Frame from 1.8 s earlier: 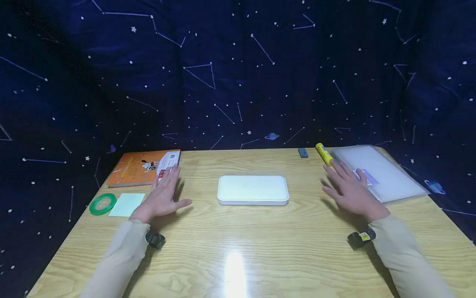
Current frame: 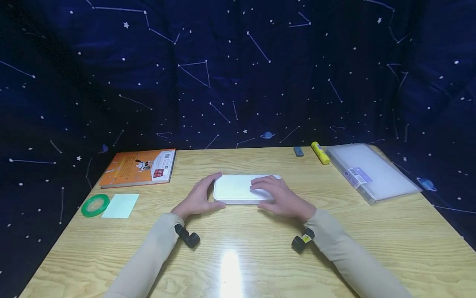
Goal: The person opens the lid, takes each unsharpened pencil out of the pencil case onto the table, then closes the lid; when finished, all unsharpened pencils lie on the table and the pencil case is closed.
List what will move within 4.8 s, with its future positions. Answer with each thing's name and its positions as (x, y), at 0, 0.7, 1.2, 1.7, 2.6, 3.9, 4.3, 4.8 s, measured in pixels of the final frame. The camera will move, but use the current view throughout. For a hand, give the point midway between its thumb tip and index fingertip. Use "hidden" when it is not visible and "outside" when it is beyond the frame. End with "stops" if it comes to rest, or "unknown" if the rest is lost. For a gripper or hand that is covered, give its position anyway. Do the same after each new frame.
right hand: (259, 197) (257, 195) (257, 187) (255, 183) (254, 184) (265, 190) (272, 182) (275, 162)

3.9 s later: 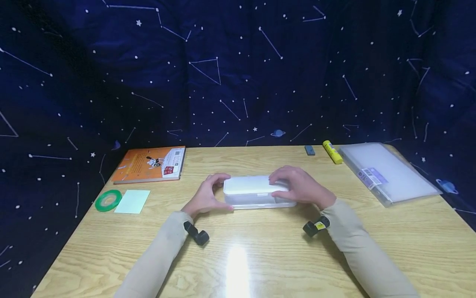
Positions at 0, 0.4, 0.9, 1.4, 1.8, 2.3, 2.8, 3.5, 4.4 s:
right hand: (275, 189) (283, 181) (286, 161) (289, 150) (288, 148) (292, 146) (294, 166) (289, 184) (288, 185)

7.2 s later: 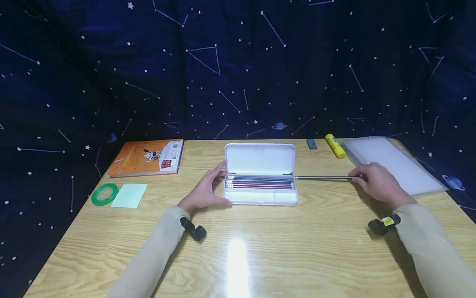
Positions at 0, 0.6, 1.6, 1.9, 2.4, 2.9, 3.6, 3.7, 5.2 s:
dark unsharpened pencil: hidden hidden hidden hidden (254, 179) (254, 180) (276, 181) (280, 181) (325, 180)
right hand: (354, 178) (349, 178) (292, 177) (284, 179) (281, 179) (285, 177) (305, 183) (309, 182) (350, 180)

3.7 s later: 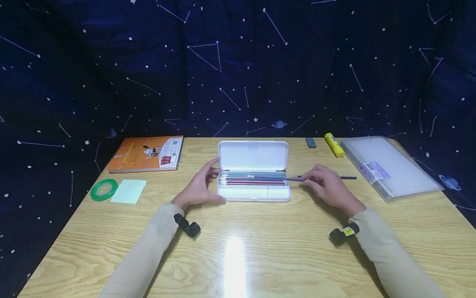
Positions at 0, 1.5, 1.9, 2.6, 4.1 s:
dark unsharpened pencil: (280, 178) (324, 179) stops
right hand: (308, 181) (349, 179) (346, 177) (320, 174) (277, 178)

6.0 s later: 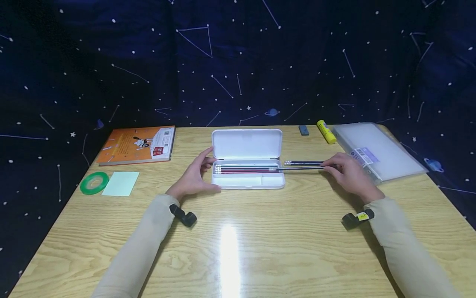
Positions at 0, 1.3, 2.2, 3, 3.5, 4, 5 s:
dark unsharpened pencil: (300, 169) (316, 167) stops
dark unsharpened pencil: hidden hidden hidden hidden (247, 166) (247, 166) (256, 162)
right hand: (328, 167) (341, 165) (302, 160) (277, 164) (276, 167) (275, 167) (288, 163)

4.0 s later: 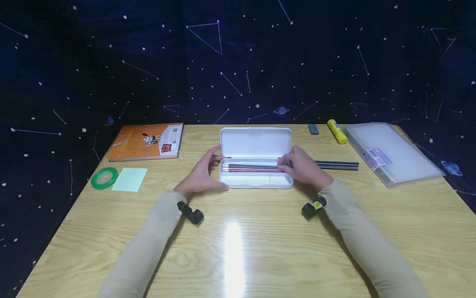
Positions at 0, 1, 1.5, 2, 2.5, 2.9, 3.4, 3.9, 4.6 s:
dark unsharpened pencil: (255, 166) (265, 162) (294, 157) (320, 164) (329, 174) (331, 173) (329, 170) stops
right hand: (284, 167) (297, 163) (325, 162) (348, 169) (359, 174) (356, 173) (345, 169) (333, 165) (298, 161)

